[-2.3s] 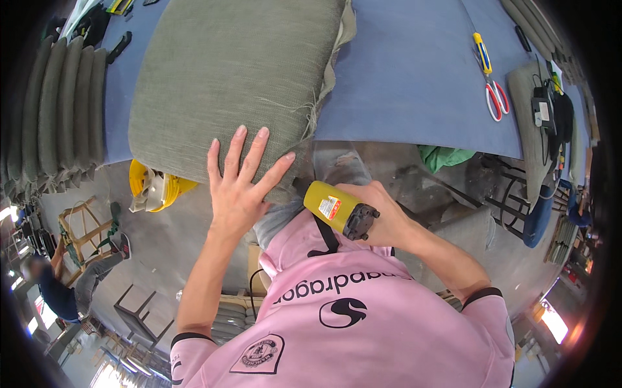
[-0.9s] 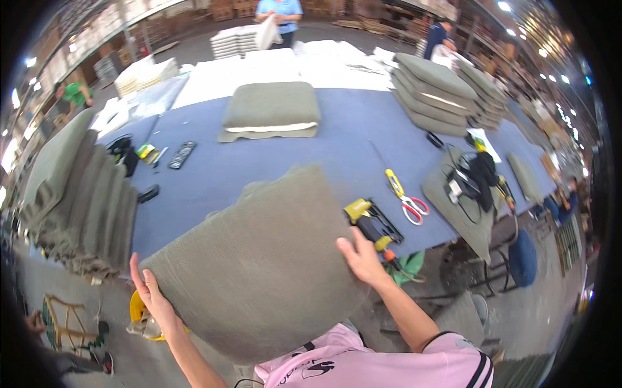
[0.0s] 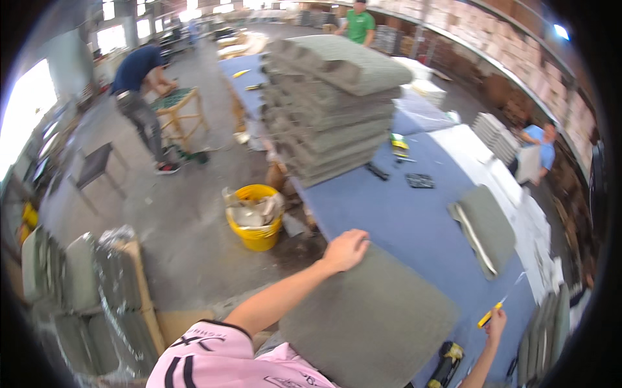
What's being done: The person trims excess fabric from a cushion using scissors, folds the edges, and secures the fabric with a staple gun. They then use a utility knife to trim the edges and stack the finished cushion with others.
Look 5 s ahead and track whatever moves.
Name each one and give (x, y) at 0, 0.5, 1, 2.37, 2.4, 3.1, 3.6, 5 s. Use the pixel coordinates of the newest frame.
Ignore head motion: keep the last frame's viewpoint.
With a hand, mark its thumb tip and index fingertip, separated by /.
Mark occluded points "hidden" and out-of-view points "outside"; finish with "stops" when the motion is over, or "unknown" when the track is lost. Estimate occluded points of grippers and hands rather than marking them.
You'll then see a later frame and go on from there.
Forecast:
long yellow-handled screwdriver: (498, 307) (426, 216) (408, 202) (512, 255) (518, 263) (500, 309) (488, 277) (478, 277)
left hand: (371, 245)/(371, 237) (348, 245)/(352, 229) (344, 247)/(352, 233) (368, 256)/(375, 241) (369, 256)/(376, 242) (368, 251)/(371, 242) stops
right hand: (497, 313)/(497, 314) (430, 203)/(429, 205) (404, 193)/(401, 197) (508, 249)/(505, 252) (507, 258)/(504, 261) (503, 305)/(502, 304) (485, 274)/(481, 277) (475, 281)/(475, 276)

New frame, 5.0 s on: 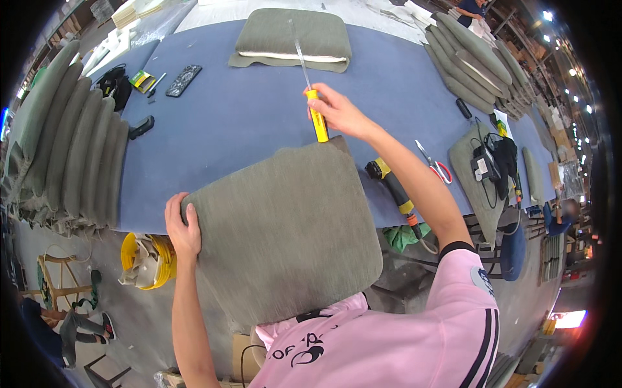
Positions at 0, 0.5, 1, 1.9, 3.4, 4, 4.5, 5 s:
gray-green fabric cushion: (285, 231) (283, 229) (271, 229) outside (28, 95) (28, 95) (28, 95) hidden
long yellow-handled screwdriver: (311, 93) (386, 112) hidden hidden hidden (460, 163) (418, 155) (352, 204)
gray-green fabric cushion: (292, 39) (292, 39) (292, 39) hidden (288, 41) (327, 72) (265, 195) (259, 197)
left hand: (189, 206)/(185, 195) (191, 198)/(188, 194) (324, 159)/(309, 139) (51, 268)/(20, 256) (272, 199)/(261, 181) (213, 190)/(210, 135) (212, 248)/(198, 234) (240, 258)/(227, 239)
right hand: (312, 99)/(309, 94) (384, 117)/(386, 111) (401, 144)/(407, 129) unknown

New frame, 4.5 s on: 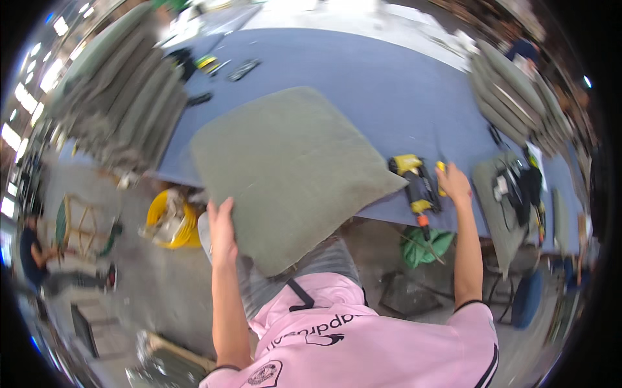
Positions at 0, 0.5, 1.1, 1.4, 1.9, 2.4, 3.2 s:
long yellow-handled screwdriver: (440, 166) (364, 190) (365, 209) (365, 208) (346, 232) (333, 239) (386, 185)
left hand: (230, 202)/(222, 191) (252, 217)/(246, 197) (256, 220)/(251, 201) (256, 220)/(251, 201) (251, 211)/(243, 195) (239, 198)/(235, 192) (292, 184)/(293, 166)
right hand: (437, 166)/(449, 164) (367, 211)/(363, 181) (358, 217)/(334, 196) (360, 219)/(338, 198) (336, 234)/(344, 230) (334, 239)/(335, 244) (392, 192)/(373, 169)

